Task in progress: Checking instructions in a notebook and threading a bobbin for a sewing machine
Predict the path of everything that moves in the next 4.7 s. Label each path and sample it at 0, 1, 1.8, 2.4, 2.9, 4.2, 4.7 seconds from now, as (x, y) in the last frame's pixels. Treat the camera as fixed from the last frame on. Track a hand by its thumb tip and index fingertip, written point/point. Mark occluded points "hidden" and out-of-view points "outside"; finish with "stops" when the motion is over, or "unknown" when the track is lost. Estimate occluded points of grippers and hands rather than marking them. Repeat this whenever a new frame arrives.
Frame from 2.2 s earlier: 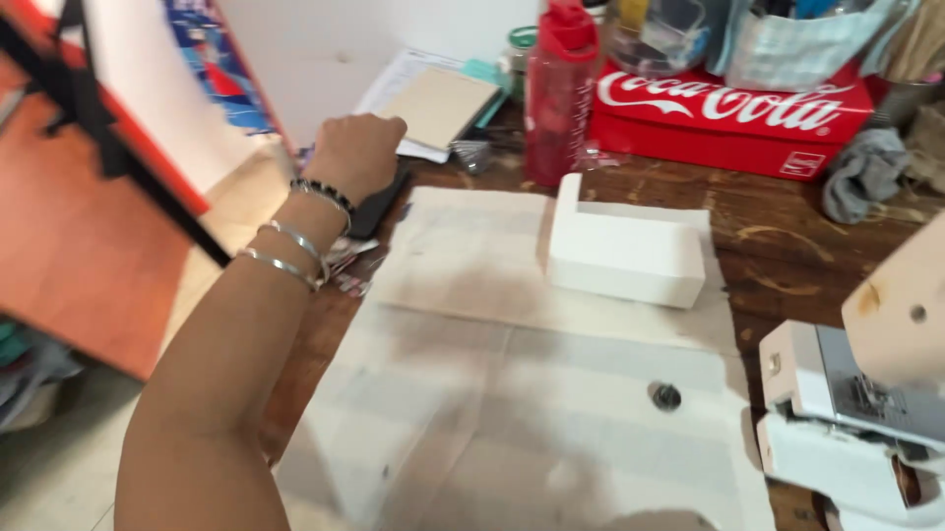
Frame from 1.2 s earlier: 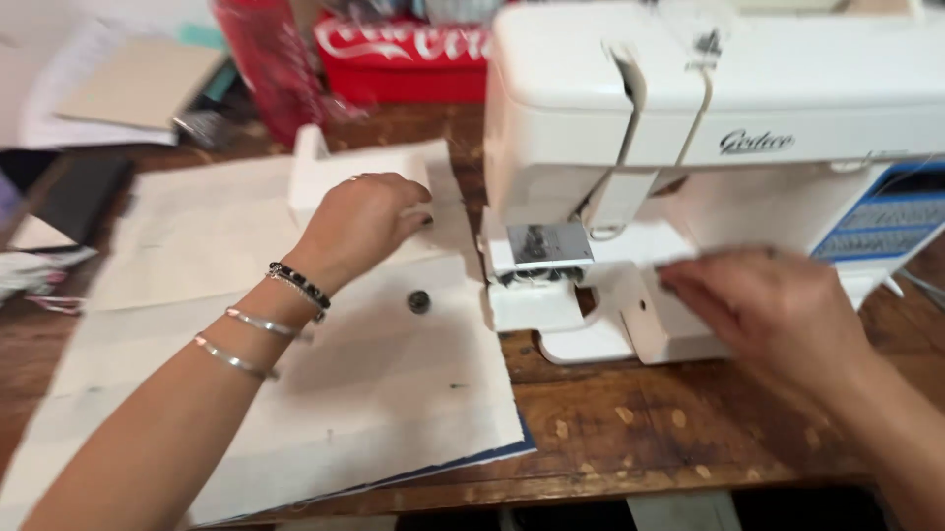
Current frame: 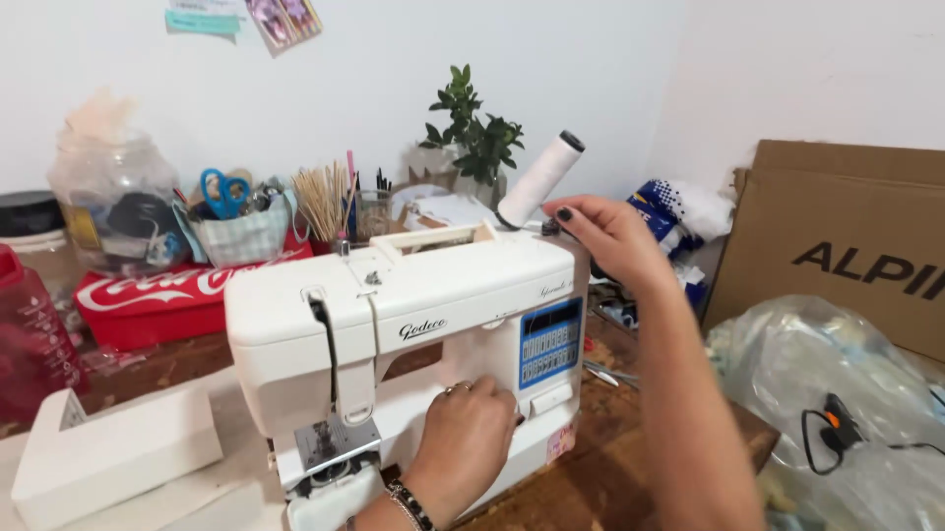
left hand: (522, 422)/(501, 420) (483, 333)/(484, 356) (471, 306)/(504, 309) (568, 345)/(588, 345) (605, 326)/(630, 322) (449, 320)/(445, 351) (455, 323)/(447, 349)
right hand: (564, 216)/(547, 212) (548, 216)/(549, 224) (560, 213)/(537, 224) (558, 208)/(559, 228) (564, 213)/(538, 225) (554, 218)/(535, 215) (556, 227)/(539, 225)

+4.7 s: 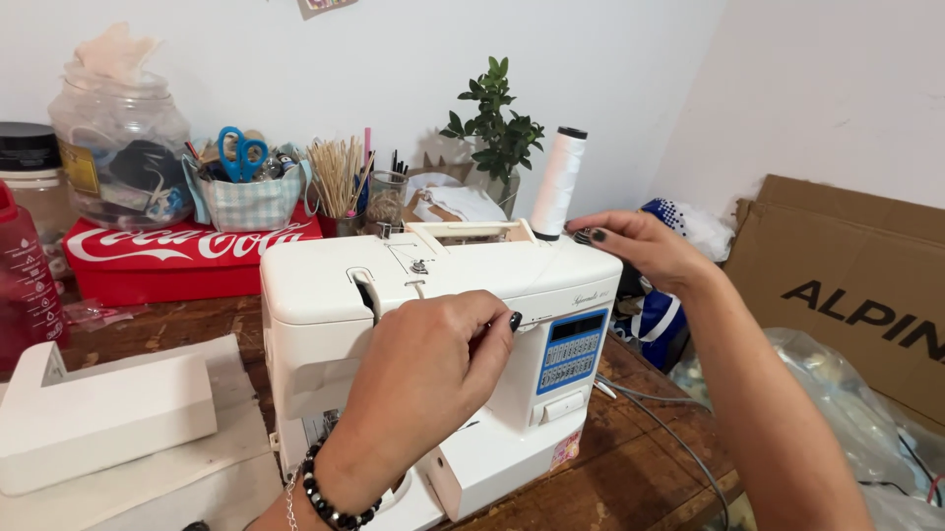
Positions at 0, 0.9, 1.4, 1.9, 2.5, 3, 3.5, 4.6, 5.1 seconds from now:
small metal bobbin: (582, 236) (582, 236) (585, 233) (582, 236) (584, 235) hidden hidden outside outside
strand of white thread: hidden hidden hidden (507, 164) (663, 304) hidden hidden outside outside
left hand: (506, 321)/(492, 346) (689, 402)/(697, 405) (515, 398)/(521, 411) (489, 374)/(510, 373) (724, 370)/(740, 385) (591, 453)/(630, 448) outside outside outside
right hand: (591, 233)/(572, 229) (597, 234)/(586, 231) (593, 233)/(584, 224) (593, 236)/(584, 228) (598, 238)/(568, 226) (679, 293)/(674, 264) unknown

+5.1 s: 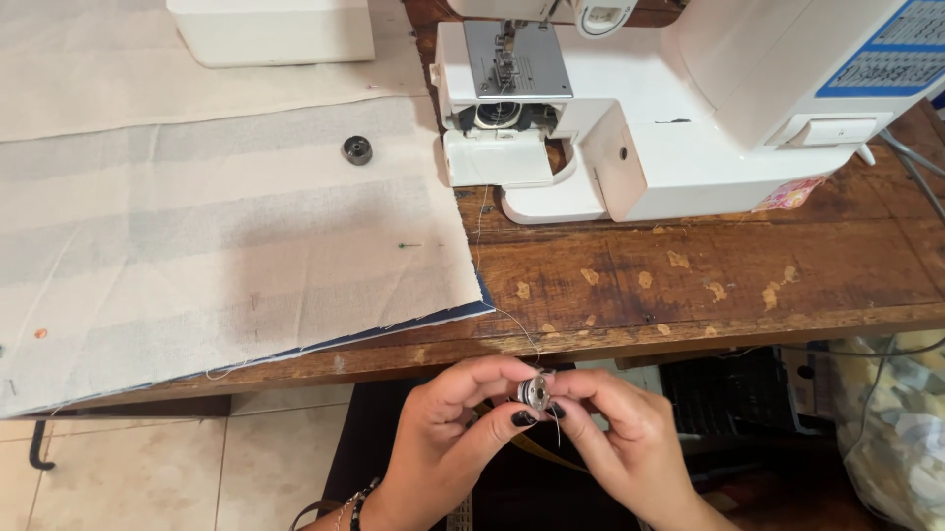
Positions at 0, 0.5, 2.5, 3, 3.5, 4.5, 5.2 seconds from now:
small metal bobbin: (536, 392) (561, 416) hidden hidden (601, 446) (576, 441) (551, 429)
strand of white thread: (557, 428) (582, 440) hidden hidden (627, 286) (558, 323) (541, 325)
left hand: (528, 411)/(532, 375) (561, 434)/(560, 393) (569, 448)/(586, 429) (574, 443)/(595, 408) (599, 456)/(599, 429) (564, 465)/(558, 443) (557, 459)/(552, 441)
right hand: (559, 405)/(551, 386) (570, 423)/(577, 402) unknown

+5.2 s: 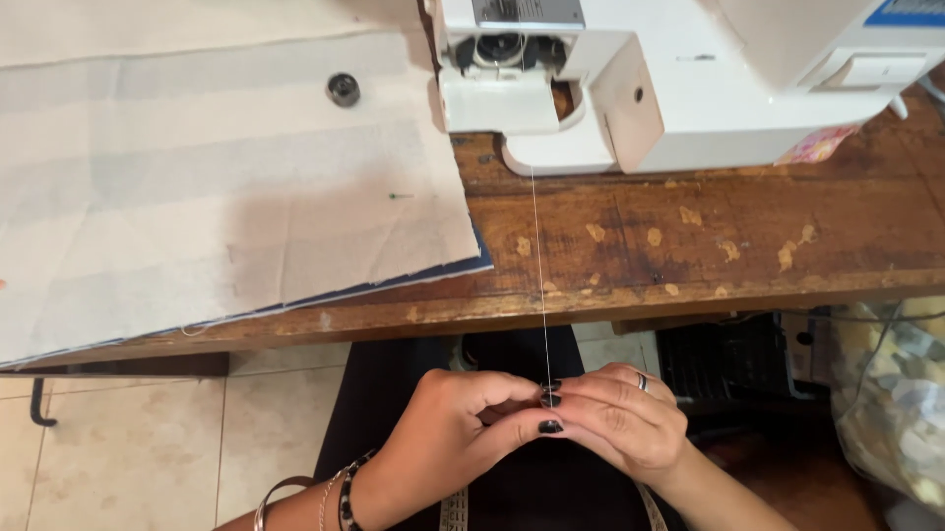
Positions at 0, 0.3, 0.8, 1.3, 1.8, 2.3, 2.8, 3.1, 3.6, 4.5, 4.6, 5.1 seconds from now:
small metal bobbin: (549, 395) (554, 405) (567, 378) (576, 429) (542, 424) (536, 404) (542, 389) (546, 394) (531, 426) (530, 393) (536, 426) (524, 426)
strand of white thread: (542, 288) (547, 293) (559, 270) (558, 296) (536, 294) (531, 283) (535, 273) (536, 278) (529, 285) (525, 274) (529, 286) (523, 287)
left hand: (555, 425)/(550, 407) (557, 431)/(552, 394) (555, 430)/(543, 375) (579, 449)/(572, 424) (533, 440)/(532, 425) (531, 414)/(524, 401) (544, 397)/(539, 372) (534, 442)/(520, 368) (532, 449)/(534, 419) (543, 412)/(534, 404) (550, 448)/(532, 432) (513, 442)/(515, 424)
right hand: (549, 422)/(556, 398) (590, 430)/(575, 395) (554, 402)/(558, 359) (582, 423)/(577, 418) (533, 453)/(542, 449) (528, 406)/(536, 383) (549, 394)/(540, 400) (534, 423)/(525, 382) (538, 455)/(533, 402) (539, 396)/(538, 382) (543, 430)/(543, 415) (516, 461)/(531, 435)

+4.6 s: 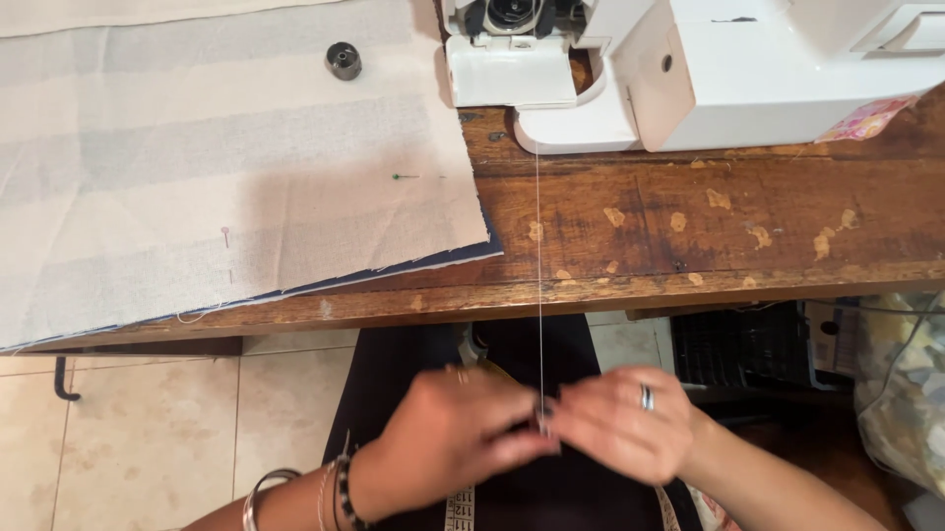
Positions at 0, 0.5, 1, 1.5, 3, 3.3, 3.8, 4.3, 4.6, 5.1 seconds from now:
small metal bobbin: (543, 420) (531, 420) (514, 396) (523, 366) (526, 400) (533, 382) (546, 356) (524, 441) (524, 422) (527, 388)
strand of white thread: (539, 273) (532, 273) (521, 264) (528, 255) (533, 265) (536, 260) (544, 248) (530, 286) (529, 281) (533, 262)
left hand: (558, 444)/(539, 427) (519, 438)/(522, 419) (515, 417)/(513, 398) (515, 396)/(511, 360) (528, 458)/(505, 389) (535, 403)/(536, 365) (545, 424)/(517, 340) (530, 452)/(501, 443) (526, 432)/(517, 413) (531, 423)/(512, 397)
right hand: (551, 423)/(552, 409) (522, 454)/(538, 428) (516, 411)/(519, 381) (516, 387)/(521, 370) (522, 416)/(526, 377) (543, 424)/(550, 359) (540, 382)/(544, 337) (526, 452)/(527, 426) (542, 466)/(532, 405) (526, 401)/(531, 371)

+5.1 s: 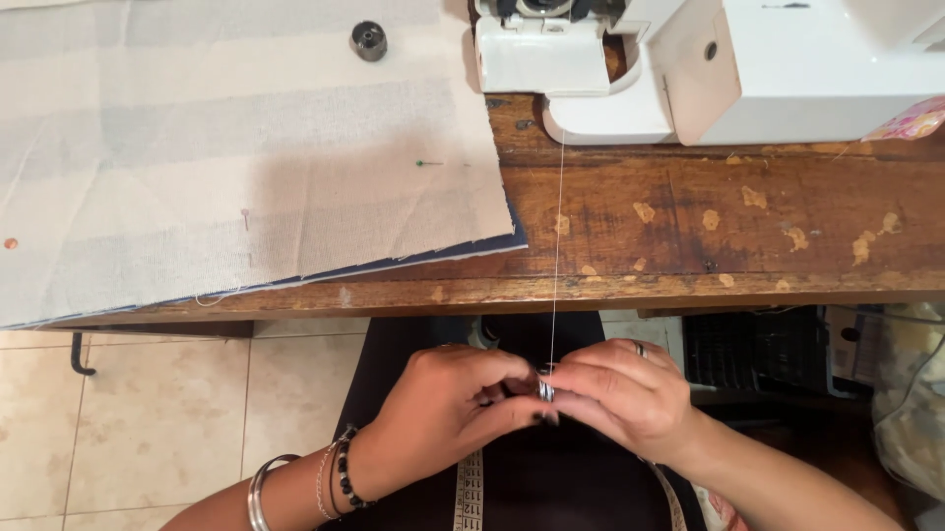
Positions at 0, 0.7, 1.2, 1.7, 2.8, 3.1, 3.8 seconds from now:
small metal bobbin: (545, 388) (570, 372) (527, 363) (503, 359) (571, 421) (584, 425) (569, 410)
strand of white thread: (557, 258) (572, 251) (554, 241) (555, 237) (543, 272) (544, 271) (547, 258)
left hand: (549, 425)/(529, 397) (556, 417)/(542, 335) (515, 374)/(498, 331) (496, 385)/(496, 345) (567, 436)/(582, 442) (569, 432)/(589, 440) (547, 396)/(558, 415)
right hand: (542, 401)/(549, 370) (558, 386)/(563, 344) (497, 381)/(492, 350) (502, 371)/(503, 352) (570, 442)/(575, 401) (576, 445)/(585, 405) (563, 423)/(568, 394)

